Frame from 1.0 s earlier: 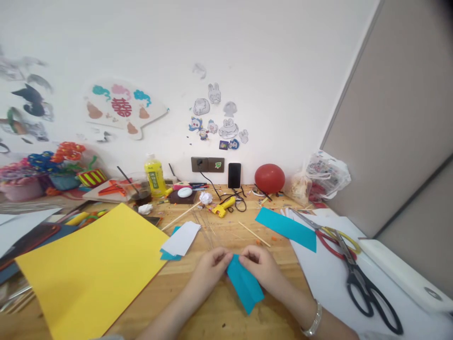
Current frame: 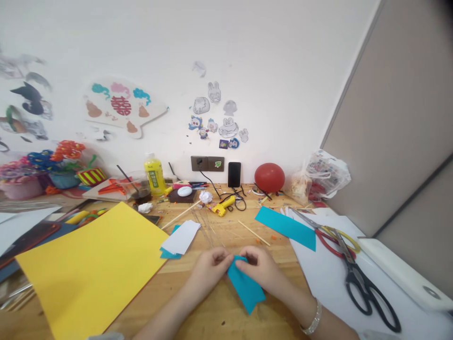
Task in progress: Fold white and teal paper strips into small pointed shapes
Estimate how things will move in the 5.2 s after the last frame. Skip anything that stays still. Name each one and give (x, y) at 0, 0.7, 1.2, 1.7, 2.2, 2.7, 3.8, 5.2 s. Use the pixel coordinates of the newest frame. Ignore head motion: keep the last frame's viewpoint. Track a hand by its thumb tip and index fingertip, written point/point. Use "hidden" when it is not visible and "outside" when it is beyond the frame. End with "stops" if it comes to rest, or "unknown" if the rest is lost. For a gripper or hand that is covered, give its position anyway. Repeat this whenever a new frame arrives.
teal paper piece with folded pointed ends: (246, 285) (249, 288) (244, 294) (242, 290) (237, 280) (235, 252) (234, 242) (237, 245)
left hand: (235, 256)/(231, 268) (240, 257)/(234, 274) (235, 257)/(234, 273) (233, 253)/(231, 268) (234, 251)/(227, 268) (240, 260)/(236, 276) (240, 258)/(239, 260) (241, 263)/(240, 260)
right hand: (236, 262)/(240, 266) (235, 265)/(244, 268) (236, 261)/(246, 277) (238, 257)/(253, 271) (240, 254)/(250, 268) (250, 241)/(243, 237) (239, 257)/(239, 257) (240, 259)/(240, 256)

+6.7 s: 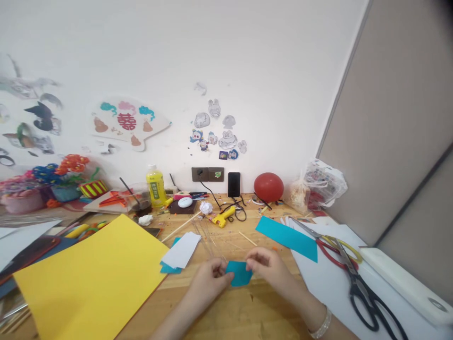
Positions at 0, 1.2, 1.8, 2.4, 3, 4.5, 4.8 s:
teal paper piece with folded pointed ends: (239, 273) (247, 290) (246, 289) (249, 287) (249, 290) (247, 284) (247, 282)
left hand: (232, 276)/(228, 278) (236, 272)/(234, 282) (240, 267)/(233, 281) (240, 273)/(235, 279) (240, 273)/(235, 281) (235, 262)/(232, 279) (235, 261)/(232, 277)
right hand: (247, 259)/(247, 262) (243, 275)/(238, 274) (244, 273)/(236, 274) (240, 269)/(241, 271) (238, 270)/(240, 272) (242, 261)/(245, 271) (244, 259)/(245, 270)

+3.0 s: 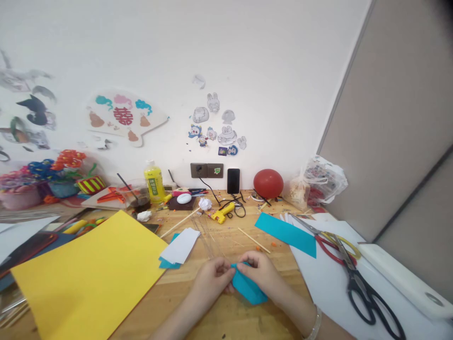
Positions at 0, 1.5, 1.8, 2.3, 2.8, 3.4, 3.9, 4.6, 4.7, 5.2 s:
teal paper piece with folded pointed ends: (248, 285) (245, 279) (245, 277) (246, 276) (242, 263) (235, 245) (234, 247) (236, 245) (235, 247) (234, 276)
left hand: (238, 269)/(234, 277) (233, 258)/(231, 274) (233, 257)/(230, 273) (236, 263)/(235, 274) (232, 255)/(228, 269) (240, 261)/(236, 269) (241, 261)/(237, 270) (240, 264)/(236, 274) (235, 268)/(235, 276) (220, 281)/(220, 283)
right hand: (237, 266)/(239, 268) (241, 257)/(244, 267) (242, 255)/(244, 266) (242, 256)/(243, 268) (247, 253)/(245, 252) (236, 261)/(235, 264) (236, 259)/(243, 269) (245, 248)/(244, 266) (251, 243)/(246, 255) (258, 272)/(248, 276)

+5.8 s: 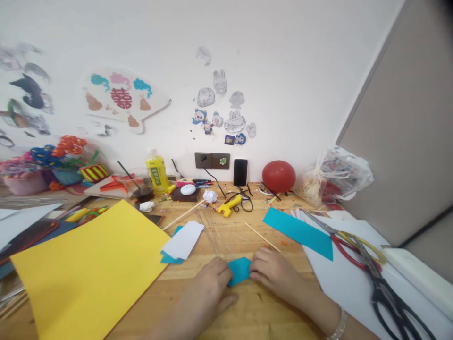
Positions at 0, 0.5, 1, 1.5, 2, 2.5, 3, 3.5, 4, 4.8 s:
teal paper piece with folded pointed ends: (239, 271) (237, 268) (236, 267) (237, 267) (237, 265) (237, 266) (235, 279) (241, 299) (240, 276) (240, 274)
left hand: (232, 294)/(233, 288) (226, 279)/(229, 286) (223, 275)/(225, 282) (222, 271)/(223, 274) (223, 268)/(223, 269) (223, 272)/(218, 272) (220, 264)/(213, 267) (231, 271)/(230, 280) (227, 281)/(234, 277) (228, 281)/(227, 290)
right hand: (248, 274)/(251, 277) (251, 274)/(250, 276) (252, 267)/(252, 272) (253, 266)/(253, 272) (240, 276)/(234, 275) (263, 273)/(245, 273) (259, 300)/(238, 301) (250, 280)/(241, 283) (255, 279)/(251, 280) (254, 273)/(253, 285)

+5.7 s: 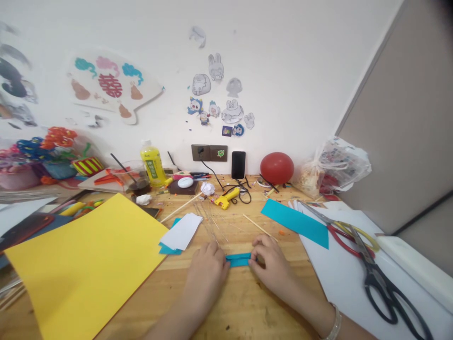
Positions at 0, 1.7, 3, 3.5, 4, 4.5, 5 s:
teal paper piece with folded pointed ends: (239, 260) (243, 261) (239, 266) (238, 263) (239, 264) (246, 265) (248, 266)
right hand: (257, 259)/(255, 262) (253, 264)/(246, 263) (246, 261)/(245, 267) (249, 262)/(248, 267) (250, 267)/(240, 271) (248, 269)/(246, 263) (250, 270)/(248, 272)

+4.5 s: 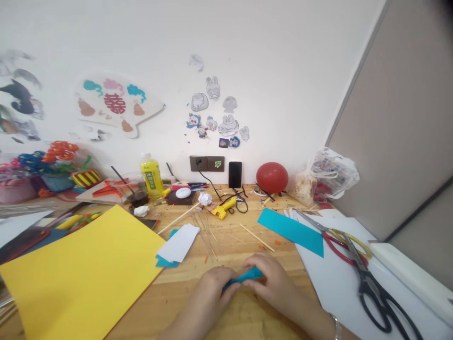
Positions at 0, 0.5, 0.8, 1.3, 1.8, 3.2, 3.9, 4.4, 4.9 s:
teal paper piece with folded pointed ends: (243, 277) (245, 278) (249, 277) (238, 275) (239, 269) (242, 290) (238, 271) (231, 270) (212, 261)
flat rectangular teal paper strip: (291, 231) (291, 231) (291, 231) (291, 231) (291, 231) (291, 231) (291, 231) (291, 231) (281, 227)
left hand: (238, 285)/(242, 287) (237, 282)/(240, 294) (243, 284)/(243, 294) (231, 279)/(229, 289) (223, 264)/(217, 282) (234, 285)/(228, 301) (235, 281)/(233, 290) (230, 262)/(236, 273) (211, 245)/(214, 249)
right hand: (245, 280)/(243, 274) (247, 282)/(245, 283) (246, 281)/(244, 289) (250, 274)/(256, 281) (254, 265)/(262, 274) (247, 288)/(257, 302) (249, 273)/(264, 290) (242, 282)/(249, 298) (294, 242)/(293, 239)

